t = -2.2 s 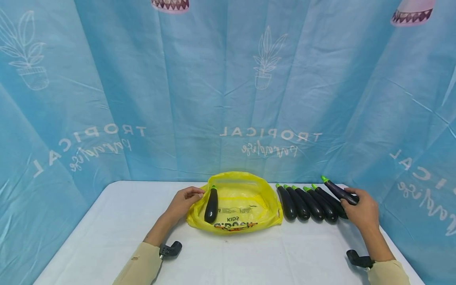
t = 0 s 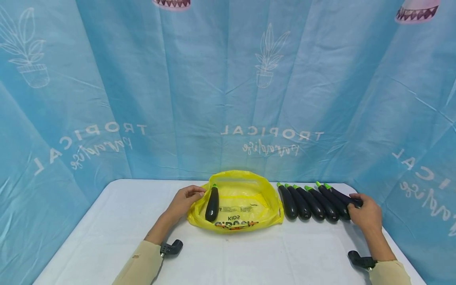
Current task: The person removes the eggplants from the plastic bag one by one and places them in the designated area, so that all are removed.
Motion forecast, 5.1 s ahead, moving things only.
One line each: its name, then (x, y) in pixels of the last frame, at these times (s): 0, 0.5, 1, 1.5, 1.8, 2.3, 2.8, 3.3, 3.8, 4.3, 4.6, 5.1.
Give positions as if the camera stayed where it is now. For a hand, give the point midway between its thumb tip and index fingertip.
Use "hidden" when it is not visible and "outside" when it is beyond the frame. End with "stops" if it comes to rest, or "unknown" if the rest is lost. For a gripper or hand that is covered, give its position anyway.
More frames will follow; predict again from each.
dark purple eggplant: (344, 197) (345, 198) (346, 198) (345, 197) (345, 198) (347, 197) (357, 201) stops
right hand: (347, 200) (346, 200) (346, 199) (346, 199) (346, 199) (344, 195) (327, 188) (309, 188) (279, 188) (247, 192) (235, 195) (223, 197)

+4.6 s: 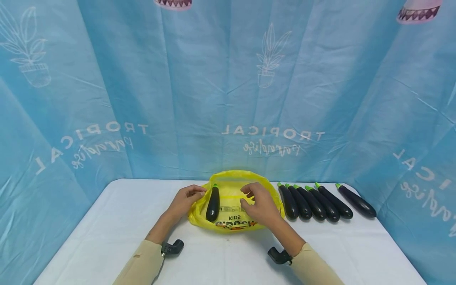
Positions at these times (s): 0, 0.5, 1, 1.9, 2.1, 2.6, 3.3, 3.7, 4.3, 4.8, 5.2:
dark purple eggplant: (213, 204) (213, 204) (213, 204) (214, 204) (214, 205) (215, 205) (219, 205) (224, 207) (236, 210) (250, 217) (263, 226)
right hand: (236, 195) (223, 196) (215, 198) (211, 202) (211, 202) (210, 204) (215, 202) (221, 204) (234, 207) (246, 213) (259, 222)

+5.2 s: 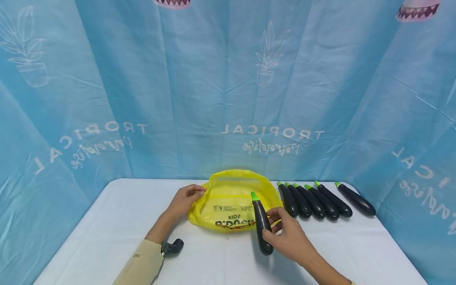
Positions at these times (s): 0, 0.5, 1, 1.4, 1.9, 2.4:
dark purple eggplant: (262, 225) (276, 233) (290, 243) (299, 248) (302, 253) (303, 252)
right hand: (259, 222) (273, 230) (286, 238) (294, 243) (298, 247) (300, 247)

